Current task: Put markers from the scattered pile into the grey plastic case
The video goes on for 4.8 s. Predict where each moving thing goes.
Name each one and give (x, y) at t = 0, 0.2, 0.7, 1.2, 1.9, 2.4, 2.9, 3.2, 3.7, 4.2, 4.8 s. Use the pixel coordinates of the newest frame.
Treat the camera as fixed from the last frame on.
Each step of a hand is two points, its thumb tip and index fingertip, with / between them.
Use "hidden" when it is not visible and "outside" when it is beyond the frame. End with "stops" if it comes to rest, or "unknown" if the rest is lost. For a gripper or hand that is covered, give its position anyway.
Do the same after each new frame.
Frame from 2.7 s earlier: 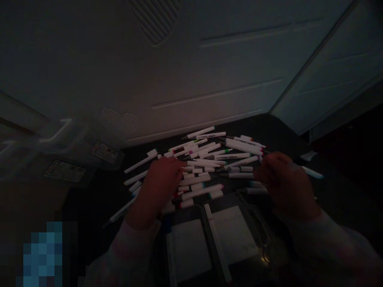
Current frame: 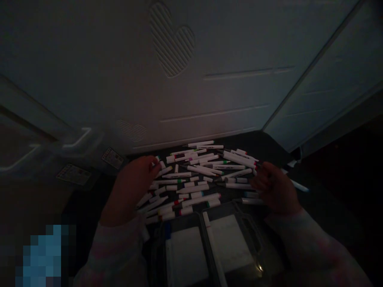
white marker with dark tip: (257, 170) (257, 172) (257, 173) (247, 169) (250, 175) (251, 175) (249, 176) stops
left hand: (159, 166)/(157, 169) (146, 165)/(147, 167) (157, 165)/(155, 158) (149, 171)/(150, 160) (161, 174)/(160, 162) (164, 175)/(164, 164) (153, 176)/(152, 165) (129, 178)/(136, 176) (138, 182)/(141, 185) (150, 188)/(150, 183) (161, 189)/(161, 188)
right hand: (261, 161)/(270, 177) (265, 159)/(272, 175) (266, 158)/(272, 173) (253, 148)/(257, 161) (255, 152)/(258, 165) (255, 151)/(258, 163) (252, 154)/(256, 164) (249, 155)/(254, 164) stops

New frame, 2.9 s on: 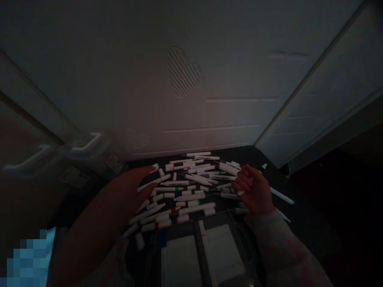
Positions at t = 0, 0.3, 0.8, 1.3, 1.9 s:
left hand: (157, 181)/(155, 171) (136, 182)/(140, 181) (140, 187)/(143, 190) (148, 194)/(149, 189) (160, 196)/(160, 195)

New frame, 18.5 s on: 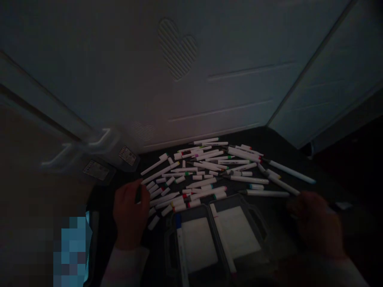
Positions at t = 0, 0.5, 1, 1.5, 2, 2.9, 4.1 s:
white marker with dark tip: hidden hidden (318, 204) (313, 201) (310, 201) (308, 200) (307, 199)
left hand: (144, 191)/(142, 184) (147, 197)/(148, 190) (156, 198)/(159, 192) (157, 197)/(160, 193) (158, 197)/(160, 193) stops

